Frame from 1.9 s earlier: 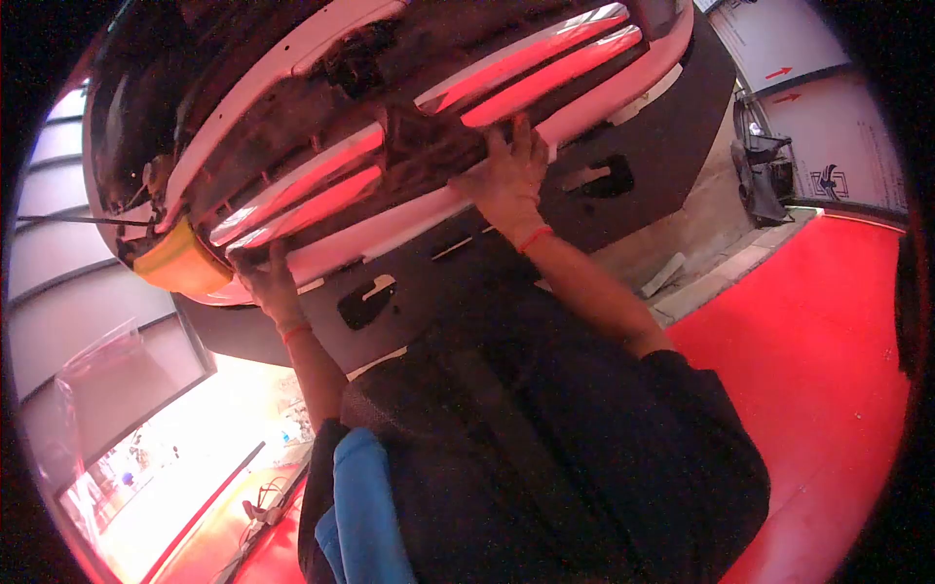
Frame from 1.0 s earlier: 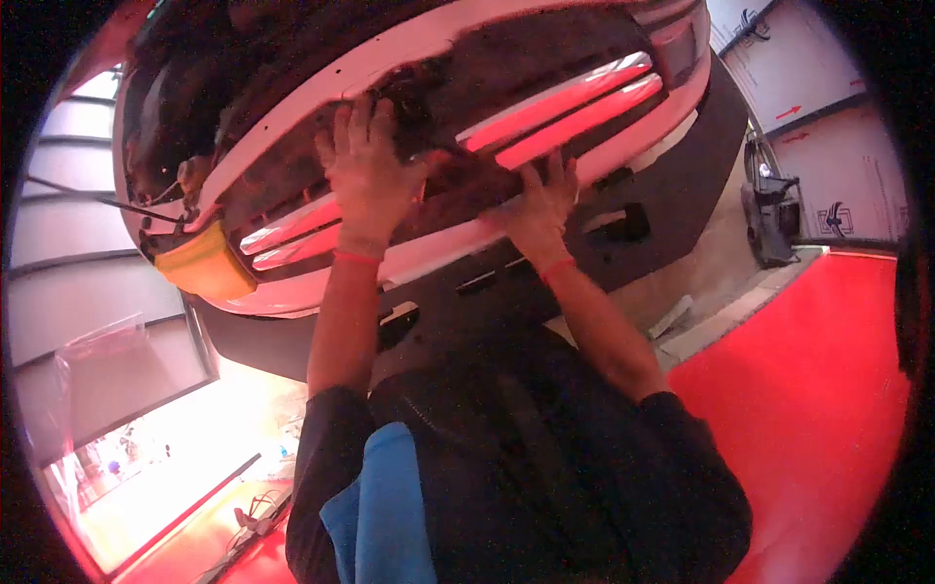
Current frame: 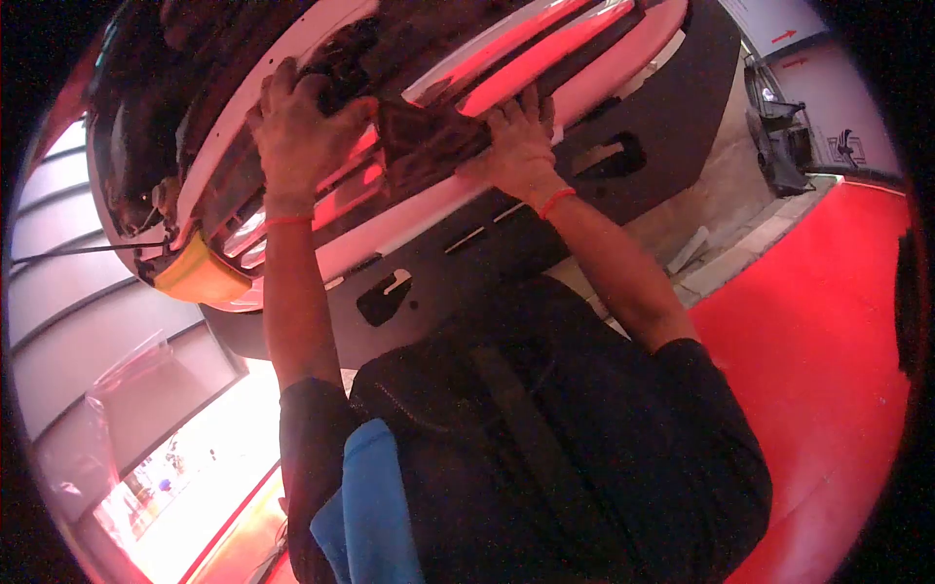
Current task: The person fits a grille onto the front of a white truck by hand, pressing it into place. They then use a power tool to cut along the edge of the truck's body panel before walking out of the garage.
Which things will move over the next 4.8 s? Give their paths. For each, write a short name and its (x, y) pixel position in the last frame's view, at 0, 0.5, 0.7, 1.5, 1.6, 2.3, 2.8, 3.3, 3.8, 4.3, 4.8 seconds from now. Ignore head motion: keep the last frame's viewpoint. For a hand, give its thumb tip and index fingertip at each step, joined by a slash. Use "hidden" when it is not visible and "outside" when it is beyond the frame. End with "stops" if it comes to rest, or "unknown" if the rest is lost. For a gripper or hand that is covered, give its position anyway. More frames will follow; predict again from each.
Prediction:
black grille with chrome slats: (409, 139) (407, 143) (410, 151) (421, 213) (430, 221) (452, 247) (440, 194) (420, 153) (415, 146) (420, 132) (416, 138)
left hand: (365, 98)/(322, 71) (360, 101)/(316, 71) (362, 108)/(323, 84) (385, 170)/(361, 162) (392, 171)/(365, 164) (356, 177)/(340, 179) (375, 132)/(336, 128) (390, 108)/(352, 111) (390, 96)/(360, 90) (388, 90)/(361, 86) (315, 148)/(277, 130)
right hand: (469, 161)/(469, 93) (477, 161)/(480, 99) (478, 170)/(484, 103) (508, 239)/(527, 170) (517, 246)/(558, 181) (548, 283)/(539, 262) (525, 229)/(516, 192) (474, 178)/(487, 157) (462, 166)/(475, 164) (453, 170)/(471, 165) (457, 171)/(479, 163)

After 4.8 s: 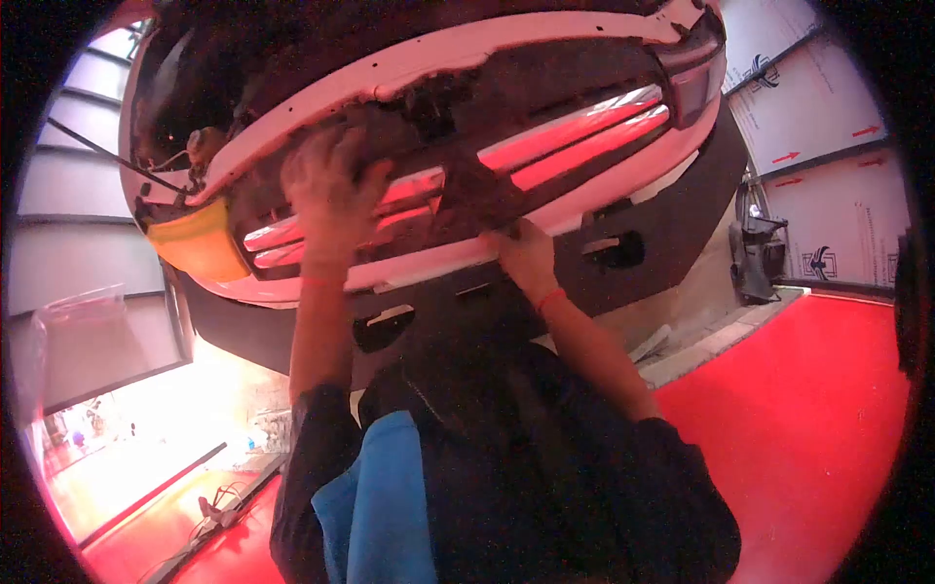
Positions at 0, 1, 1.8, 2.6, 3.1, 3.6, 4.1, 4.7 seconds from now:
left hand: (385, 164)/(360, 132) (345, 183)/(326, 157) (336, 178)/(366, 117) (362, 176)/(365, 128) (312, 191)/(259, 182) (375, 202)/(309, 180) (377, 203)/(313, 178) (370, 209)/(302, 202)
right hand: (486, 229)/(502, 227) (499, 231)/(511, 225) (492, 235)/(510, 234) (485, 236)/(524, 211) (487, 229)/(553, 172) (485, 226)/(536, 164) (494, 225)/(536, 167) (532, 210)/(562, 168)

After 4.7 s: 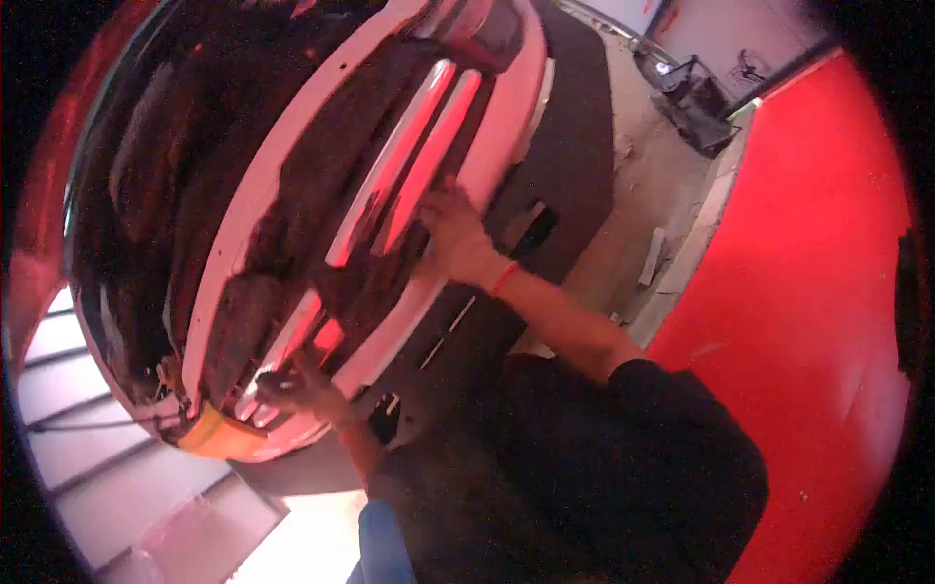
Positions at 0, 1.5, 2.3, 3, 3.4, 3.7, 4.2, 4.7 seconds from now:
black grille with chrome slats: (342, 288) (339, 286) (355, 261) (350, 268) (337, 280) (337, 280) (334, 289) (336, 292)
left hand: (303, 346)/(257, 372) (300, 354)/(253, 371) (265, 389)/(235, 397) (257, 393)/(237, 399) (245, 400)/(226, 400) (248, 403)/(228, 403) (240, 396)/(228, 398) (244, 394)/(232, 391)
right hand: (420, 256)/(415, 204) (390, 49)/(368, 24) (399, 13)/outside (394, 24)/(380, 7) (389, 40)/(372, 15) (387, 39)/(373, 15) (389, 40)/(376, 15) (390, 42)/(385, 15)

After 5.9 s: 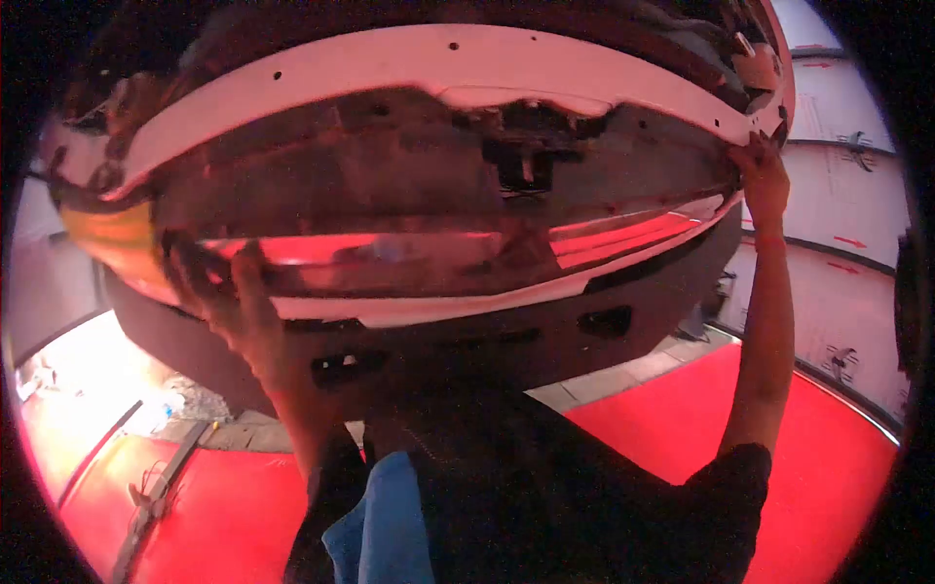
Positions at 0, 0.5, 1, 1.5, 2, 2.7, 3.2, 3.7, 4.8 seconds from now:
black grille with chrome slats: (524, 248) (538, 257) (519, 259) (541, 272) (514, 258) (470, 228) (458, 224) hidden (487, 217)
left hand: (244, 240)/(184, 232) (258, 244)/(191, 239) (236, 249)/(176, 235) (258, 248)/(202, 237) (239, 242)/(184, 227) (240, 228)/(181, 207) (179, 256)/(163, 214) unknown

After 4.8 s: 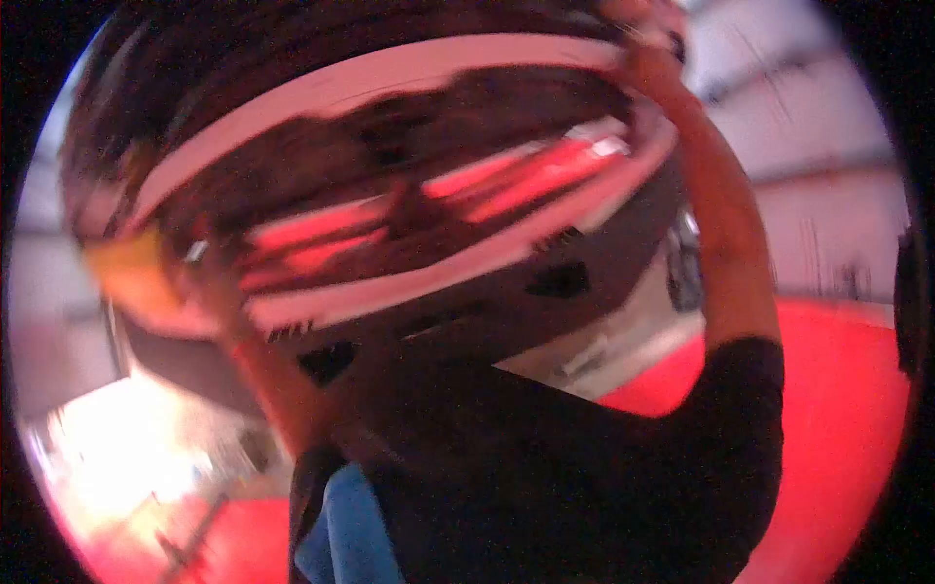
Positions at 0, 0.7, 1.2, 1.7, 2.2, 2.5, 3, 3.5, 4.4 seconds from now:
black grille with chrome slats: (409, 210) (396, 213) (389, 217) (409, 203) (453, 206) (431, 212) (416, 214) stops
left hand: (215, 223)/(182, 226) (190, 247)/(176, 239) (195, 229)/(183, 228) (196, 248)/(176, 248) (210, 258)/(170, 257) (216, 274)/(183, 264) (351, 359)/(338, 334) (345, 353)/(323, 326) (352, 383)/(332, 344)
right hand: (610, 69)/(629, 57) (617, 81)/(626, 61) (611, 78)/(616, 58) (610, 66)/(623, 47) (630, 79)/(641, 68) (633, 132)/(649, 118) (489, 347)/(514, 317) (469, 358)/(469, 313) (386, 395)/(388, 350)

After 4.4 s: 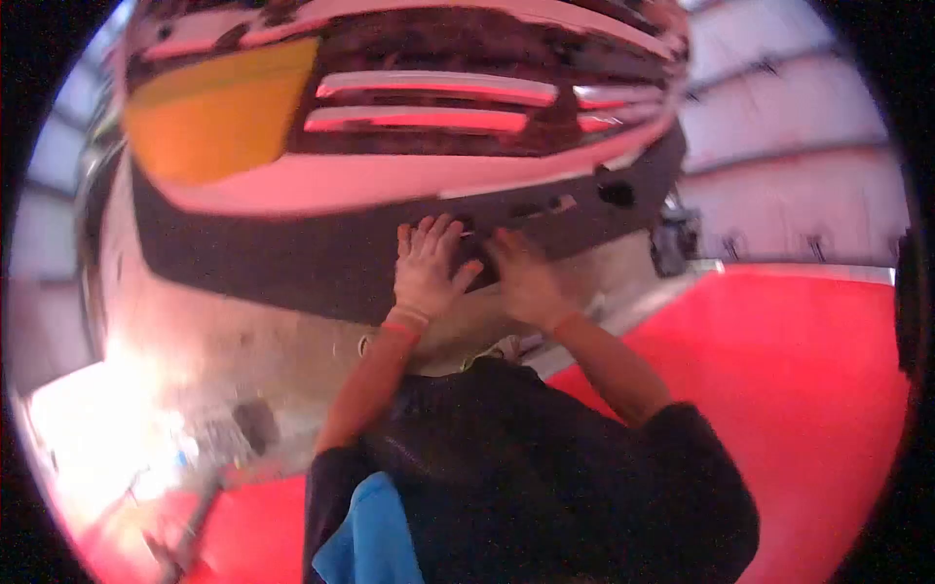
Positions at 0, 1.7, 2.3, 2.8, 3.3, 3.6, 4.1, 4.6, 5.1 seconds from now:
left hand: (474, 261)/(456, 219) (160, 415)/(162, 419) (85, 360)/(91, 359) (98, 346)/(103, 351) (60, 253)/(65, 261) (64, 189)/(67, 196) (84, 105)/(84, 113) (101, 91)/(101, 99) unknown
right hand: (490, 286)/(496, 238) (441, 313)/(460, 291) (209, 333)/(219, 326) (157, 269)/(163, 267) (102, 132)/(109, 132) (129, 159)/(132, 161) (133, 95)/(137, 97) (172, 2)/(174, 4) (179, 2)/(181, 5)

